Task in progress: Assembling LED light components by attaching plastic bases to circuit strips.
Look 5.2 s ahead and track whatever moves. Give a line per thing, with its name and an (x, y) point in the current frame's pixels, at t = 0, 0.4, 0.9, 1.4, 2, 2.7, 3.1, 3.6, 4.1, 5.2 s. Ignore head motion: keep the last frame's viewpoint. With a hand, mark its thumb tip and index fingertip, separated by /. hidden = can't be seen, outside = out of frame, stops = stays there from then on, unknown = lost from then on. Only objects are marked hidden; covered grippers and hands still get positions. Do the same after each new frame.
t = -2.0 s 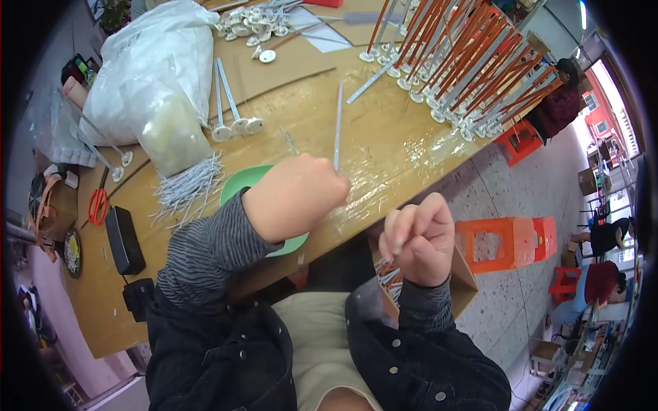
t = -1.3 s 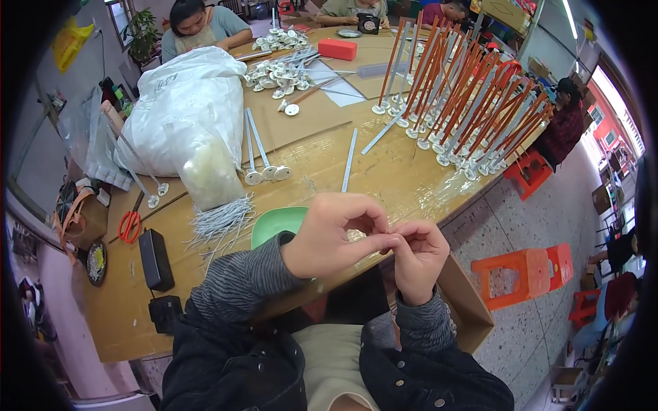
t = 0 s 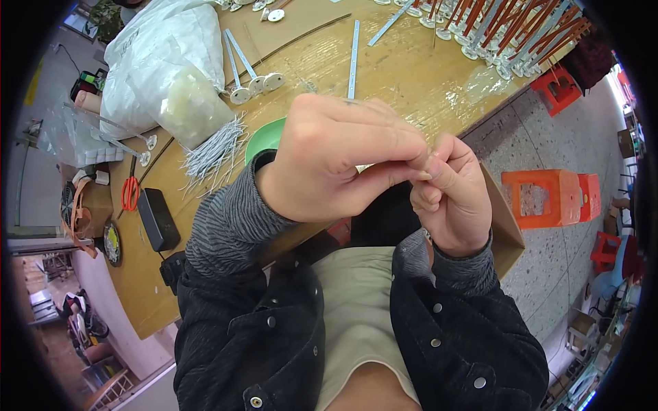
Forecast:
LED strip with round white base: (354, 64) (354, 64) (354, 64) (354, 64) (385, 54) (417, 49) (472, 34) hidden hidden hidden
left hand: (409, 164)/(416, 154) (419, 168)/(419, 157) (412, 162)/(415, 150) (363, 153)/(358, 144) (370, 142)/(372, 127) (359, 124)/(359, 80) (354, 136)/(358, 105) (296, 154)/(316, 123) (225, 136)/(255, 106) (108, 61)/(145, 23)
right hand: (428, 155)/(436, 160) (442, 153)/(449, 159) (441, 149)/(448, 157) (393, 133)/(397, 121) (416, 116)/(417, 102) (403, 95)/(405, 71) (455, 82)/(447, 50) (407, 77)/(392, 54) (327, 141)/(321, 131) (320, 117)/(315, 112)

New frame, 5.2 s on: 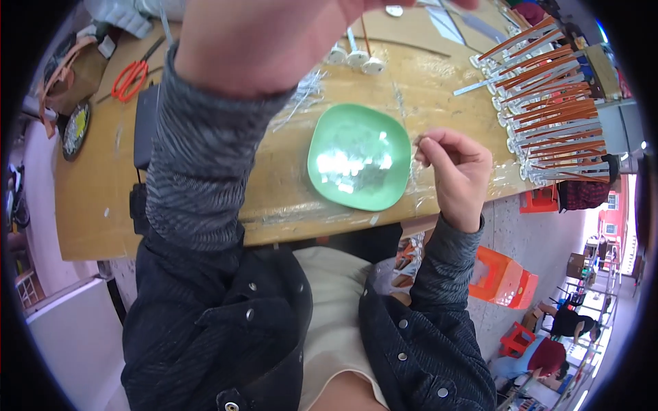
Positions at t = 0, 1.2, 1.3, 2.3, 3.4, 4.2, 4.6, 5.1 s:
small clear plastic tab: (416, 142) hidden hidden (316, 9) (274, 8) outside outside hidden

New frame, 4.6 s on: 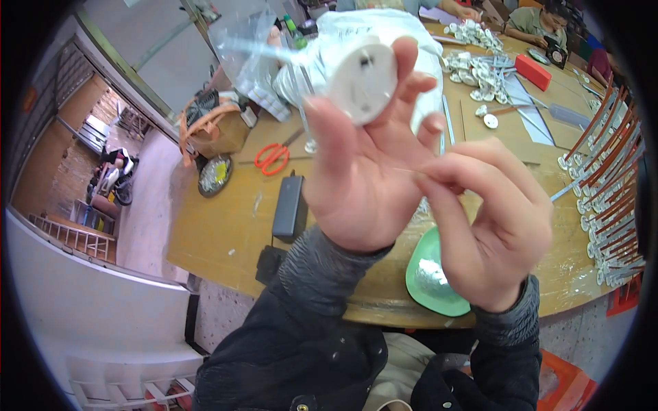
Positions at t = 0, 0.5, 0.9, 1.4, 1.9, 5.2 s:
LED strip with round white base: (293, 55) (306, 117) (300, 121) (311, 113) (308, 118) (475, 155)
small clear plastic tab: (405, 170) (463, 154) (459, 163) (462, 136) (467, 149) hidden
left hand: (266, 133)/(360, 32) (401, 217)/(415, 74) (415, 227)/(418, 80) (425, 158)/(419, 71) (456, 183)/(439, 76) (176, 152)/(229, 169)
right hand: (431, 178)/(438, 163) (474, 164)/(490, 149) (466, 169)/(486, 157) (474, 160)/(475, 133) (482, 155)/(484, 140) (526, 170)/(532, 170)

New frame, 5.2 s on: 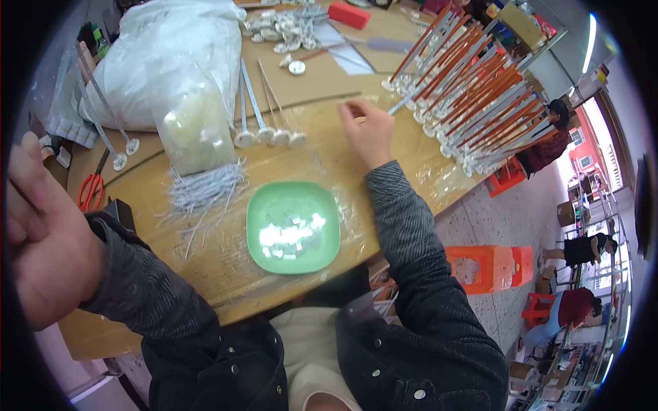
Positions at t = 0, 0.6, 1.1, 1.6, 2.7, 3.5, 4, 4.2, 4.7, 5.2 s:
LED strip with round white base: (408, 57) (415, 51) (418, 47) (424, 40) outside outside outside outside outside hidden
right hand: (348, 103)/(355, 102) (401, 50)/(407, 58) (410, 26)/(402, 35) (424, 8)/(418, 29) (301, 84)/(306, 61) (278, 72)/(283, 55) (284, 68)/(289, 40) (290, 76)/(299, 46) (294, 107)/(302, 85) (302, 133)/(308, 106)

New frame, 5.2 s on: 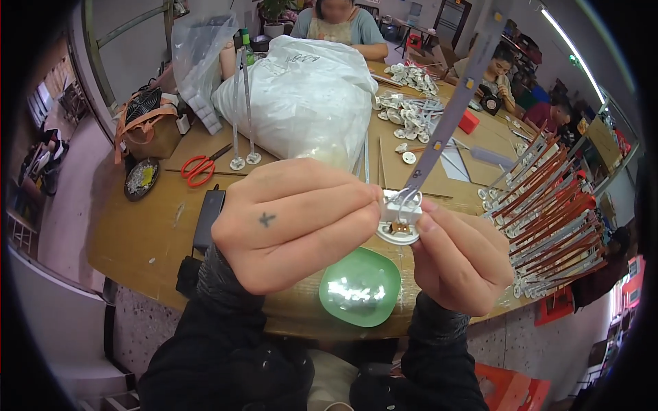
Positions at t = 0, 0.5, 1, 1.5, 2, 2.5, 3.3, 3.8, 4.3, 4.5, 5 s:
LED strip with round white base: (447, 123) (413, 115) (387, 123) (376, 118) (366, 113) (355, 108) (360, 107) (364, 101) (378, 104) (373, 103) (390, 184)
left hand: (356, 224)/(369, 200) (368, 208)/(373, 194) (389, 202)/(407, 167) (355, 239)/(364, 225) (356, 253)/(364, 241) (387, 189)/(391, 167) (392, 185)/(406, 158) (400, 202)/(417, 178) (405, 203)/(418, 183) (397, 204)/(407, 187) (375, 200)/(406, 176)
right hand: (412, 227)/(423, 217) (421, 209)/(433, 200) (416, 192)/(420, 182) (372, 288)/(370, 278) (344, 293)/(343, 285) (343, 298)/(345, 294) (348, 295)/(347, 287) (346, 301)/(344, 286) (355, 296)/(352, 291) (359, 296)/(356, 292) (400, 260)/(398, 244)

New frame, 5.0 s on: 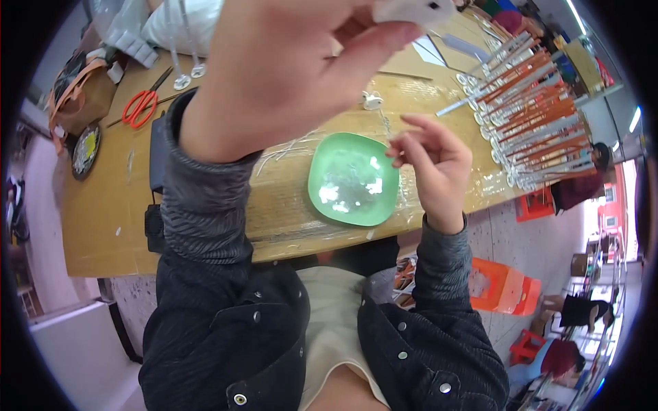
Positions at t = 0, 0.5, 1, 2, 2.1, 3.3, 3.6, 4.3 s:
LED strip with round white base: (413, 10) outside outside outside outside outside (388, 61) (386, 68)
left hand: (392, 34)/(436, 1) (411, 41)/(452, 3) outside (390, 37)/outside (387, 34)/outside (389, 19)/outside (383, 68)/(400, 60) (370, 108)/(375, 101)
right hand: (401, 138)/(396, 120) (428, 111)/(426, 91) outside (332, 43)/(364, 12) (332, 42)/(364, 10) (454, 38)/(443, 22) (472, 163)/(466, 159) (460, 167)/(456, 166)

